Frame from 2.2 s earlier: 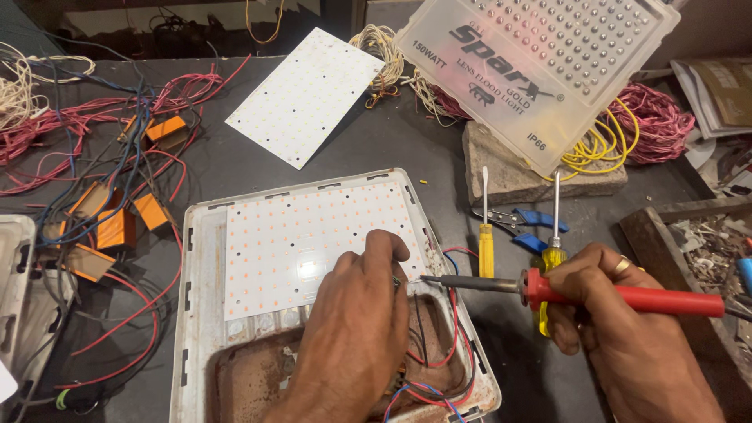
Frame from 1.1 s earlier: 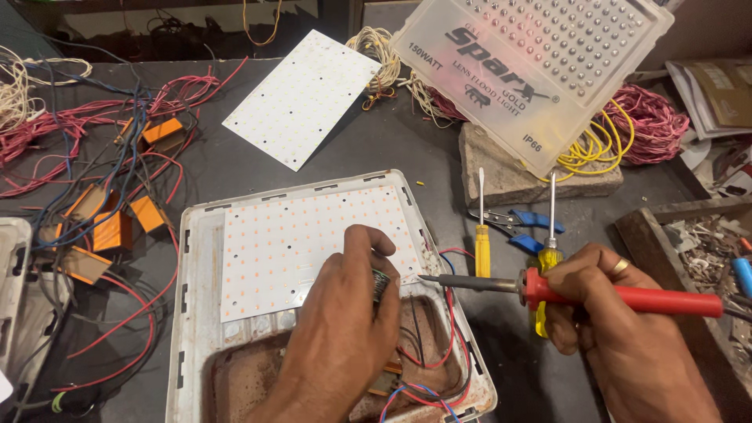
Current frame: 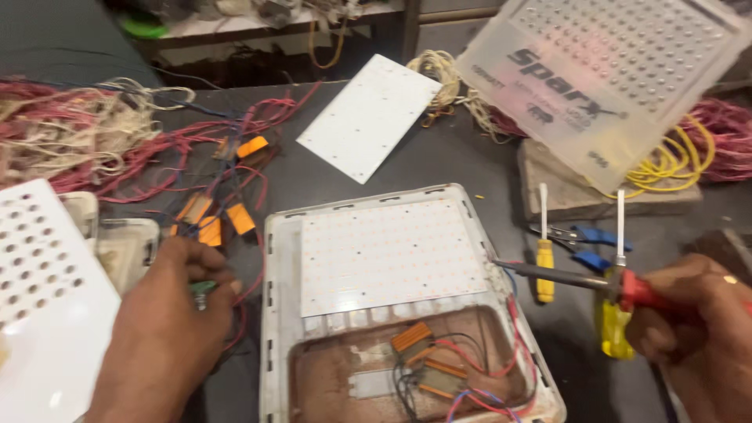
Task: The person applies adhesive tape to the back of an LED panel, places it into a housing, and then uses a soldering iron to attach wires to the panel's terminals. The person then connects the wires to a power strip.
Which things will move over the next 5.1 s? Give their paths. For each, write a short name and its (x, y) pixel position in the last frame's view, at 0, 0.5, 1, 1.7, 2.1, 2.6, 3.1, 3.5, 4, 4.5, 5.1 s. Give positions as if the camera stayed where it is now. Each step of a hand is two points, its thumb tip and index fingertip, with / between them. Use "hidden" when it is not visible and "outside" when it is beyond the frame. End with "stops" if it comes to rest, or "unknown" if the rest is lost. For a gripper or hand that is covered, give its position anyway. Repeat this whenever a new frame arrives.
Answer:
red-handled soldering iron: (635, 290) (602, 288) (607, 285) (600, 287) (596, 289) (579, 299) (568, 301) (571, 297) (566, 299) stops
green solder spool: (202, 293) (188, 272) (217, 273) stops
black driver wire: (482, 333) (482, 333) (482, 333) (449, 297) (444, 301) (445, 298) (445, 296) (446, 288) (444, 293) stops
left hand: (227, 285)/(201, 268) (224, 264)/(199, 257) (468, 354)/(433, 349) (443, 319)/(435, 302) (444, 319)/(433, 320) (444, 319)/(436, 312) (444, 321)/(438, 312) (444, 306)/(430, 305) (445, 317)/(433, 307) (446, 322)/(436, 310) (449, 322)/(437, 318)
right hand: (673, 283)/(658, 295) (636, 276)/(628, 299) (638, 274)/(634, 293) (632, 275)/(624, 290) (631, 276)/(623, 296) (600, 285)/(601, 303) (585, 290)/(588, 307) (591, 286)/(589, 302) (584, 285)/(583, 303) (579, 288)/(577, 304) (575, 294)/(574, 305)

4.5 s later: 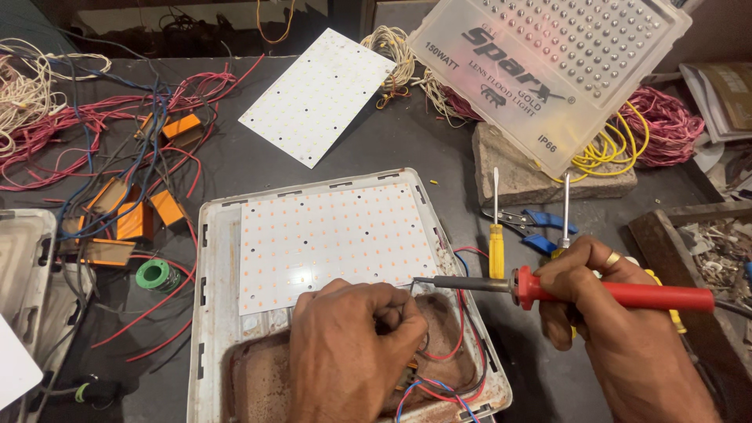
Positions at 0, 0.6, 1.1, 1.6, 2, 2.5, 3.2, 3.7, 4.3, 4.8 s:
red-handled soldering iron: (538, 288) (538, 289) (535, 291) (535, 291) (583, 273) (585, 274) (588, 273) (605, 269) (612, 267) (612, 266)
red driver wire: (456, 349) (456, 349) (456, 349) (456, 349) (456, 349) (456, 349) (458, 319) (449, 294) (452, 293) (446, 296)
left hand: (416, 316)/(407, 303) (420, 315)/(408, 312) (417, 311)/(409, 307) (414, 311)/(406, 304) (417, 313)/(407, 309) (424, 305)/(406, 301) (456, 353)/(450, 340) (461, 336)/(445, 302) (448, 320)/(437, 315) (443, 316)/(434, 311)
right hand: (552, 273)/(550, 290) (548, 280)/(548, 292) (545, 292)/(546, 295) (544, 293)/(545, 295) (616, 262)/(621, 276) (614, 258)/(616, 282) (623, 258)/(622, 278) (640, 257)/(644, 277) (653, 250)/(651, 272) (650, 252)/(650, 271)

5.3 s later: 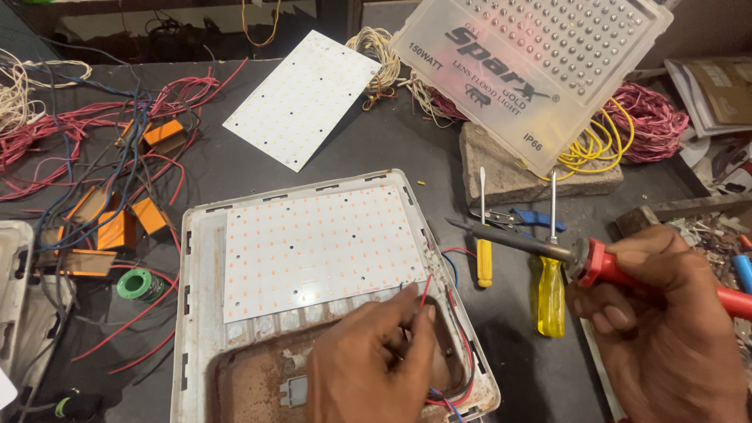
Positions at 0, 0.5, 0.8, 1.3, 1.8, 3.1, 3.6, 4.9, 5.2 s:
red-handled soldering iron: (603, 266) (603, 265) (601, 267) (598, 267) (572, 276) (544, 291) (544, 293) stops
red driver wire: (423, 298) (423, 323) (419, 320) (415, 313) (416, 302) (415, 297) stops
left hand: (423, 320)/(413, 292) (428, 328)/(418, 321) (427, 317)/(411, 330) (424, 310)/(409, 310) (423, 310)/(408, 310) stops
right hand: (643, 249)/(639, 269) (643, 254)/(641, 271) (641, 256)/(638, 267) (637, 257)/(637, 271) (603, 265)/(606, 282) (562, 266)/(556, 288) (555, 281)/(554, 293) (561, 292)/(563, 296) (559, 292)/(558, 297)

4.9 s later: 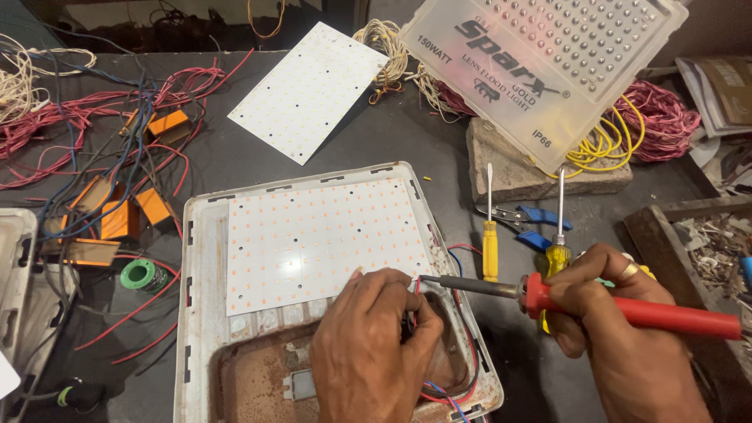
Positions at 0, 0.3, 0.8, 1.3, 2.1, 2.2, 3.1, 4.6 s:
red-handled soldering iron: (548, 297) (547, 298) (546, 298) (566, 288) (603, 275) (605, 274) (624, 268) (591, 277)
red driver wire: (417, 289) (417, 289) (416, 289) (417, 289) (433, 341) stops
black driver wire: (477, 356) (477, 356) (477, 356) (477, 356) hidden hidden (434, 329) (405, 311)
left hand: (422, 306)/(408, 308) (422, 306)/(407, 311) (424, 307)/(411, 304) (426, 306)/(410, 303) (448, 325)/(438, 322) (467, 348)/(439, 342) (458, 381)/(435, 346) (420, 315)/(402, 316)
right hand: (565, 291)/(567, 295) (563, 292)/(562, 296) (562, 290)/(561, 295) (590, 279)/(596, 288) (641, 264)/(637, 278) (644, 262)/(640, 278) (670, 260)/(660, 273) (629, 267)/(633, 285)

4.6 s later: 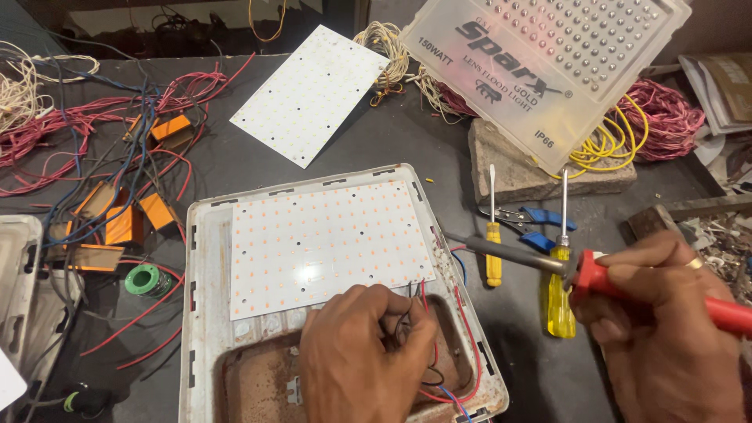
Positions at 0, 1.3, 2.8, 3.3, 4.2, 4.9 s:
red-handled soldering iron: (595, 277) (544, 295) (540, 298) (540, 298) (581, 285) (539, 297)
right hand: (633, 267)/(637, 285) (556, 286)/(558, 288) (551, 293)/(552, 294) (547, 294)/(551, 296) (607, 282)/(609, 282) (550, 290)/(552, 293)

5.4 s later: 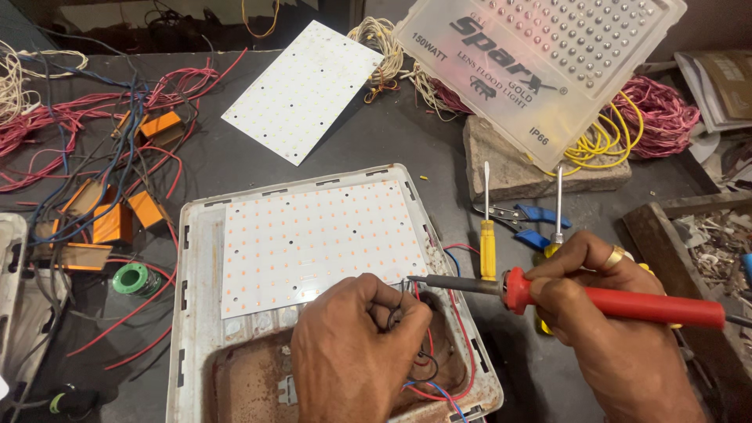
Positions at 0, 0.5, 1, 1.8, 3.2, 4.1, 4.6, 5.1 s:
red-handled soldering iron: (532, 293) (533, 291) (530, 292) (560, 282) (638, 278) (633, 275) (622, 275) (612, 272)
black driver wire: (395, 311) (395, 310) (396, 310) (396, 311) hidden hidden hidden (410, 286)
red driver wire: (471, 349) (471, 349) (471, 349) (471, 349) (471, 349) (445, 330) (444, 330) (451, 350)
left hand: (420, 306)/(398, 309) (422, 303)/(397, 307) (422, 303)/(397, 306) (419, 308)/(402, 312) (463, 367)/(444, 348) (441, 302)/(422, 277) (436, 288)/(430, 281) (434, 301)/(423, 285)
right hand: (543, 284)/(544, 284) (545, 284)/(546, 285) (541, 285)/(542, 285) (583, 276)/(585, 280) (651, 253)/(634, 276) (650, 253)/(644, 281) (647, 251)/(640, 279) (637, 251)/(639, 282)

